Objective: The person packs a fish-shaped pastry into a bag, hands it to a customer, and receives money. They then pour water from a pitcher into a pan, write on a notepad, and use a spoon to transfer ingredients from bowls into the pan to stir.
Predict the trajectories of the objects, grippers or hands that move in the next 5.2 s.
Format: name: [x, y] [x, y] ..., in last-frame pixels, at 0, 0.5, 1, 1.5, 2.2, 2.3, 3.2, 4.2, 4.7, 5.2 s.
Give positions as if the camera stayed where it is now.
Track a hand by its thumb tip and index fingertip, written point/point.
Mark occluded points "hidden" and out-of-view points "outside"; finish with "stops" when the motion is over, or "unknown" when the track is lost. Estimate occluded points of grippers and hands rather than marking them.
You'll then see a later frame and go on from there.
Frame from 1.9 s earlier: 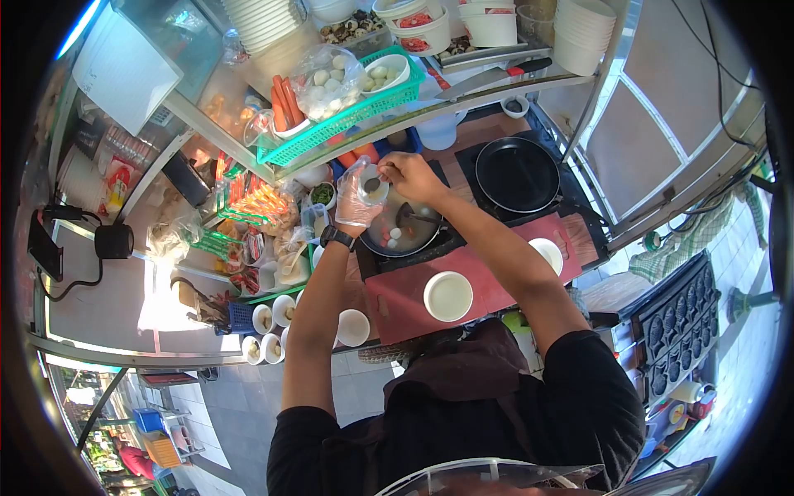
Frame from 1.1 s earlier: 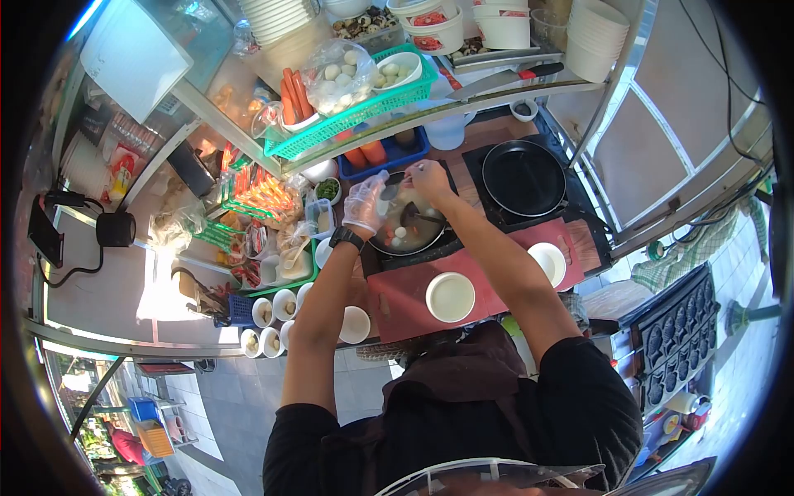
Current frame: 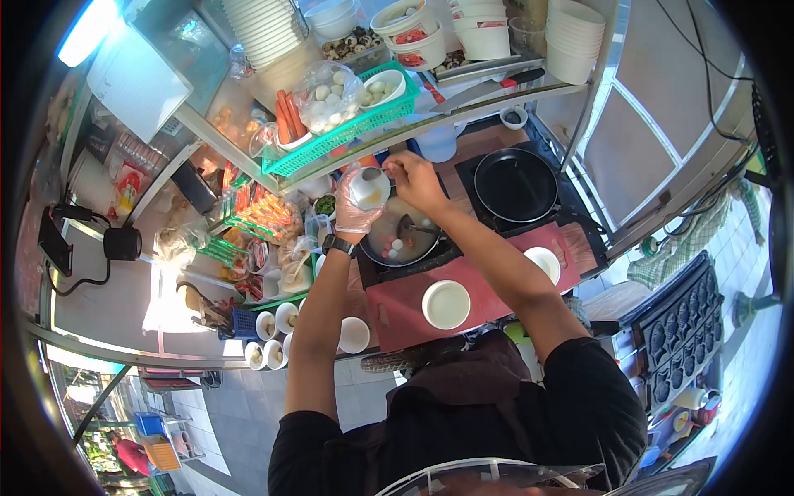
small white plastic bowl: [368, 188] [371, 190] [373, 187] [372, 187] [374, 182] [373, 180] [381, 177] [368, 187] [374, 254] [356, 329]
left hand: [384, 203]/[357, 169] [386, 202]/[363, 169] [385, 198]/[364, 167] [381, 201]/[362, 164] [380, 195]/[372, 156] [381, 195]/[372, 156] [383, 195]/[388, 157] [378, 202]/[370, 167] [399, 268]/[355, 238] [382, 343]/[338, 312]
right hand: [388, 169]/[386, 168] [383, 178]/[380, 175] [389, 167]/[386, 164] [387, 179]/[382, 175] [390, 166]/[388, 161] [391, 167]/[389, 163] [409, 223]/[399, 216] [463, 220]/[458, 217] [509, 260]/[505, 263] [337, 9]/outside

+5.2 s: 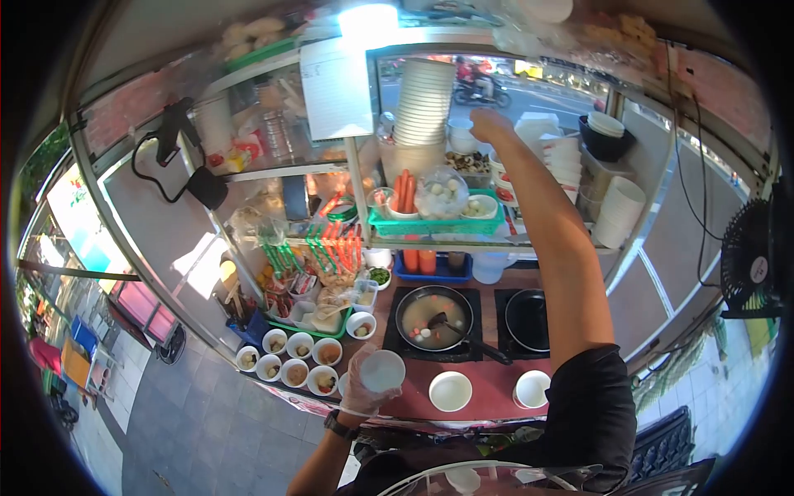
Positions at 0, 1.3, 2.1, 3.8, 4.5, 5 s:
small white plastic bowl: [382, 372] [283, 366] [308, 369] hidden hidden hidden
left hand: [400, 391]/[373, 353] [297, 384]/[274, 351] [321, 393]/[296, 364] [515, 153]/[516, 124] [335, 359]/[319, 330] [336, 357]/[320, 338]
right hand: [471, 131]/[474, 121] [382, 356]/[385, 349] [326, 387]/[323, 373] [518, 403]/[513, 398] [352, 346]/[349, 346] [329, 343]/[329, 342]

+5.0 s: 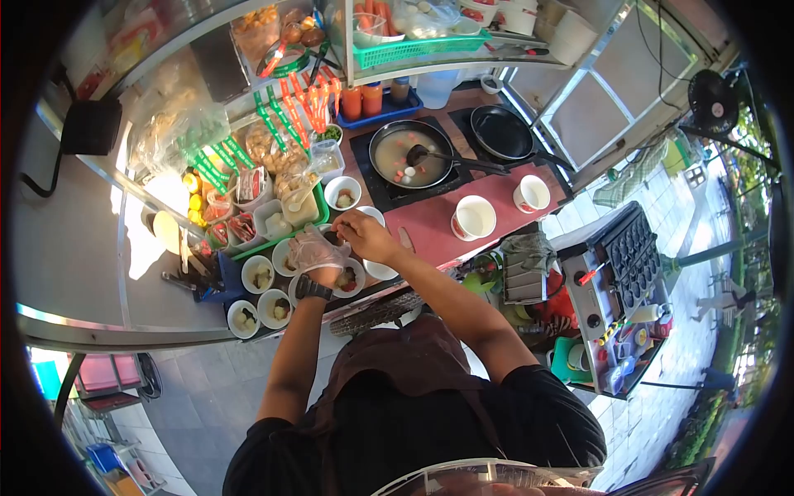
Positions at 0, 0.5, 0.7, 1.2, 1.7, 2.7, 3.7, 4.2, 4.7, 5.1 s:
small metal spoon: [331, 234] [381, 197] [447, 157] [512, 117] [516, 121] [525, 112] [511, 113] [522, 101] stops
small white bowl of orange-brown seasoning: [331, 241] [359, 209] [414, 164] [495, 121] [509, 123] [507, 122] [503, 122] [502, 117] stops
left hand: [344, 243]/[314, 232] [379, 218]/[359, 196] [433, 177]/[413, 142] [506, 135]/[500, 103] [516, 136]/[514, 103] [510, 135]/[516, 102] [504, 134]/[512, 100] [505, 130]/[512, 95] stops
right hand: [341, 228]/[338, 228] [386, 183]/[381, 185] [455, 138]/[452, 141] [525, 106]/[521, 106] [528, 114]/[524, 115] [530, 109]/[528, 109] [522, 109]/[517, 110] [530, 109]/[528, 106] [533, 108]/[531, 104] [529, 111]/[527, 109]

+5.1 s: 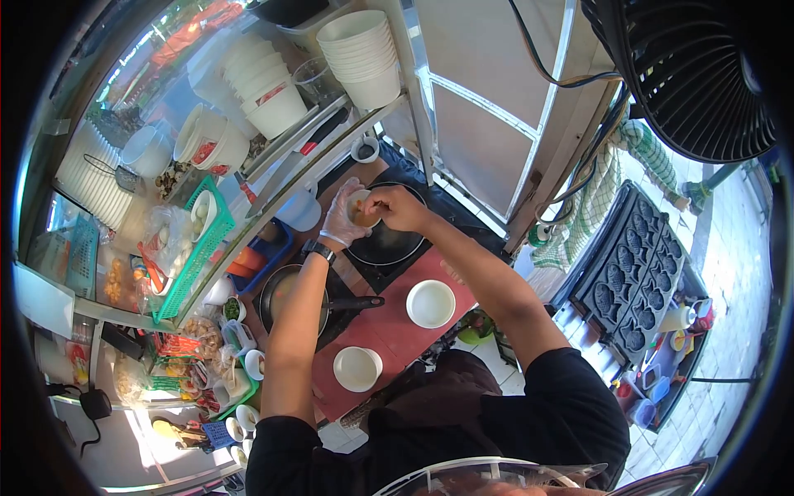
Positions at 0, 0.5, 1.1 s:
right hand: [374, 207]/[368, 209] [378, 191]/[372, 192] [380, 193]/[376, 197]

